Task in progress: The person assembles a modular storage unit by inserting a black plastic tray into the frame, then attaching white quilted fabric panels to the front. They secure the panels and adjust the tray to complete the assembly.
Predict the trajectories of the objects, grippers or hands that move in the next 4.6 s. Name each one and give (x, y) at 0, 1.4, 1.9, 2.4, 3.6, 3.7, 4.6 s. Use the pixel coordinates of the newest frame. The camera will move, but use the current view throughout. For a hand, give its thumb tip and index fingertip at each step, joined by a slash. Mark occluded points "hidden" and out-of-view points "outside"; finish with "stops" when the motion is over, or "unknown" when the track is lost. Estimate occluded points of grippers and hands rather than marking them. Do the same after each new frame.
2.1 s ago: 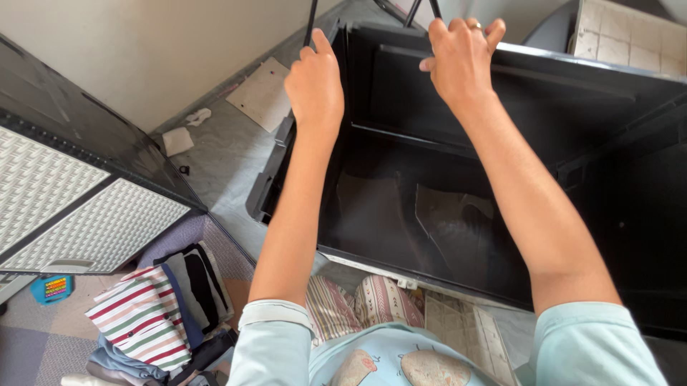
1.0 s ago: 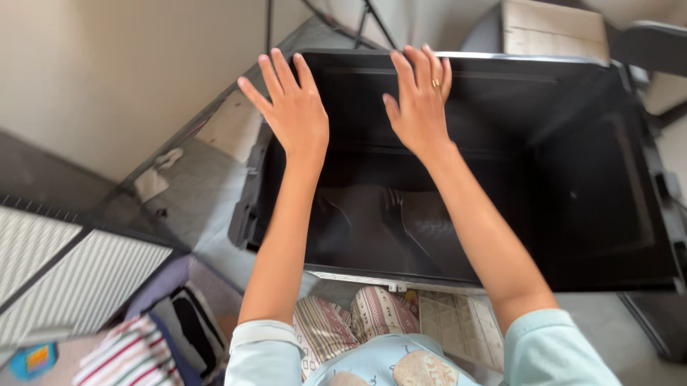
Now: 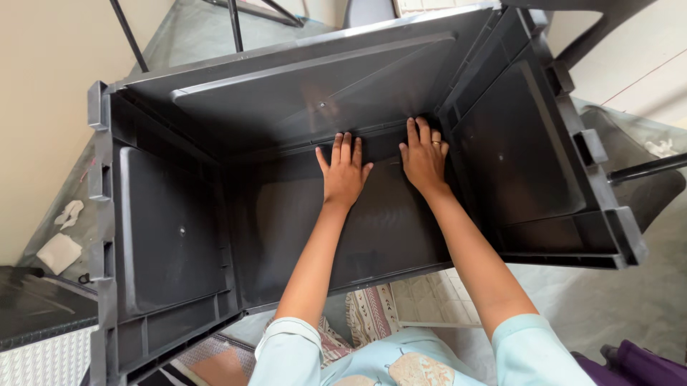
left hand: (371, 164)/(356, 137) (399, 156)/(402, 128) (472, 5)/outside (474, 14)/(466, 16) (104, 172)/(96, 170) (110, 170)/(105, 169) (85, 338)/(48, 330)
right hand: (401, 147)/(411, 121) (462, 137)/(476, 111) (548, 44)/(558, 14) (546, 39)/(537, 19) (235, 46)/(231, 43) (228, 41)/(225, 42) (183, 226)/(152, 227)

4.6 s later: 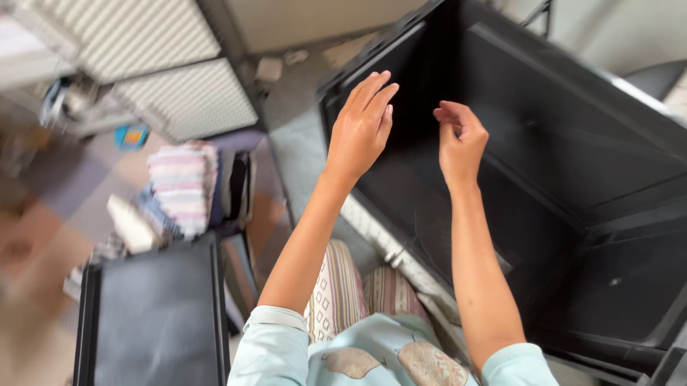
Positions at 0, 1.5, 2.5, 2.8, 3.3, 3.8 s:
black plastic tray: (153, 320) (67, 381) (170, 252) (239, 110) (626, 17) outside
left hand: (388, 107)/(394, 88) outside outside/(41, 379) (1, 341)/outside (131, 104)/(98, 29) outside
right hand: (448, 120)/(441, 104) (163, 334)/(163, 320) (378, 184)/(343, 193) (576, 153)/(514, 161) outside outside

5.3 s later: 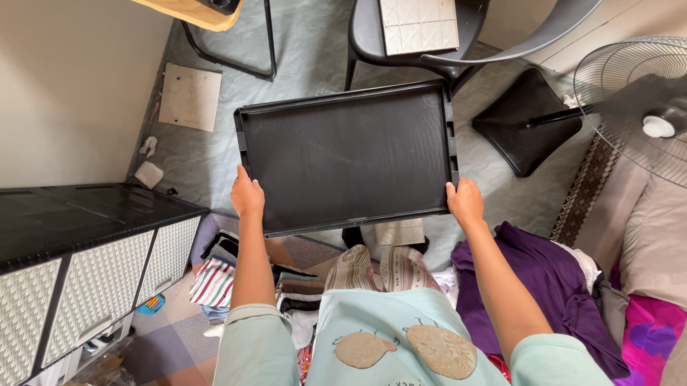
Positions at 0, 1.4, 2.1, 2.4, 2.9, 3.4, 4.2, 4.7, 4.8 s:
black plastic tray: (346, 158) (359, 145) (361, 134) (364, 136) (359, 137) (353, 148) (346, 141) (347, 148) (345, 152)
left hand: (254, 183)/(237, 166) (452, 131)/(437, 112) (457, 120)/(444, 100) (450, 125)/(436, 106) (452, 125)/(438, 105) (451, 128)/(435, 111) (449, 155)/(431, 141) (424, 164)/(405, 152) (402, 171)/(383, 160)
right hand: (448, 183)/(459, 187) (448, 89)/(439, 80) (441, 84)/(430, 80) (445, 82)/(434, 77) (446, 73)/(432, 76) (433, 84)/(426, 84) (446, 135)/(433, 134) (442, 156)/(441, 144) (436, 156)/(433, 143)

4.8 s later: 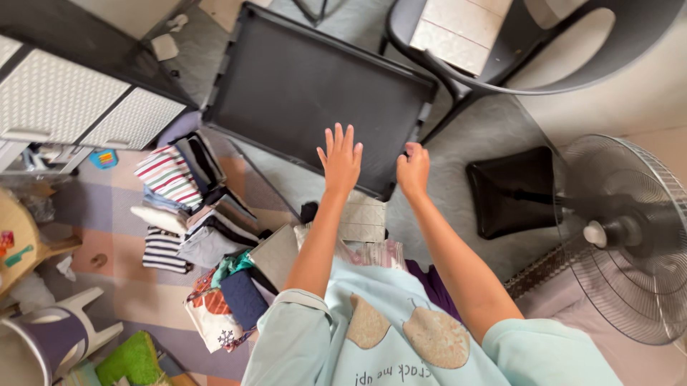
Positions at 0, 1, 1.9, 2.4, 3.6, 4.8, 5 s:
black plastic tray: (320, 99) (310, 92) (323, 98) (344, 92) (351, 100) (335, 109) (335, 109)
white quilted door panel: (459, 30) (459, 30) (459, 30) (459, 30) (459, 30) (471, 16) (472, 15)
left hand: (360, 146)/(350, 127) (228, 136)/(237, 134) (232, 129)/(244, 133) (264, 55)/(269, 71) (265, 35)/(257, 23) (385, 21)/(382, 27) (382, 11)/(382, 14)
right hand: (402, 155)/(407, 143) (225, 101)/(224, 98) (220, 106)/(220, 100) (272, 2)/(283, 10) (364, 29)/(379, 52) (431, 47)/(425, 60) (433, 46)/(427, 52)

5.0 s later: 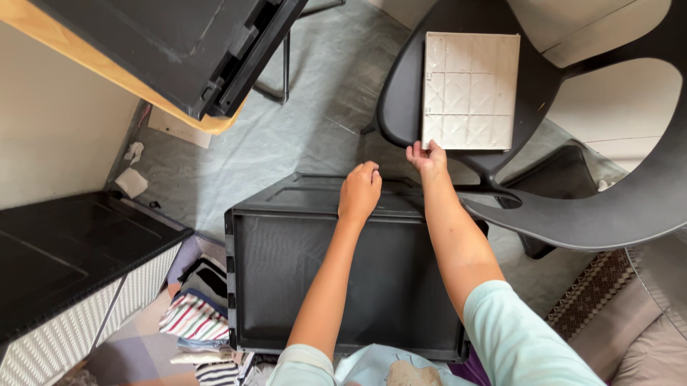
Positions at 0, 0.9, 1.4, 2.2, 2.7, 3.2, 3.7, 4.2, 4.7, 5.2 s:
white quilted door panel: (470, 91) (416, 115) (317, 244) outside outside (289, 294) (321, 268) (338, 251) (332, 221) (328, 210)
left hand: (376, 171)/(376, 168) (374, 225)/(363, 201) (301, 383)/(285, 352) outside outside (246, 366)/(248, 357) (284, 321)/(284, 317) (336, 322)/(323, 325) (315, 289)/(303, 283) (311, 282)/(293, 285)
right hand: (432, 137)/(425, 139) (401, 246)/(402, 232) outside/(400, 343) outside outside (322, 310)/(323, 304) (362, 296)/(357, 283) (375, 286)/(372, 275) (370, 284)/(368, 274) (360, 276)/(359, 266)

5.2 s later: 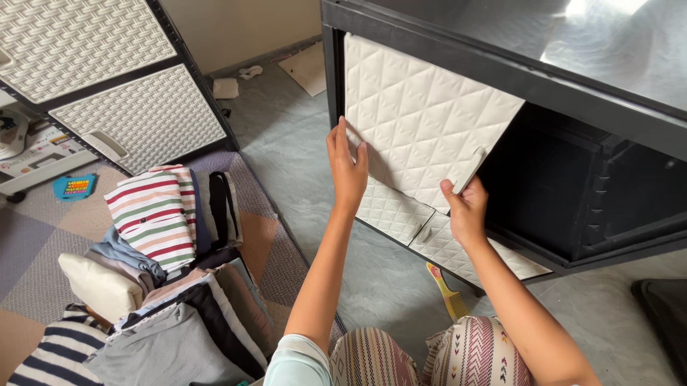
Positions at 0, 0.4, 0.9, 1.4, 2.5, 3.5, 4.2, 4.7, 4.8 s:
left hand: (363, 143)/(341, 118) (341, 145)/(339, 118) (341, 163)/(337, 141) (354, 169)/(341, 151) (354, 158)/(345, 147) (336, 156)/(319, 133) (344, 151)/(322, 133) (349, 126)/(318, 109) (353, 126)/(322, 107)
right hand: (443, 182)/(449, 166) (444, 178)/(454, 160) (443, 177)/(453, 160) (454, 182)/(463, 160) (449, 188)/(455, 173) (442, 181)/(449, 171) (445, 193)/(473, 146) (472, 130)/(500, 92) (474, 130)/(502, 90)

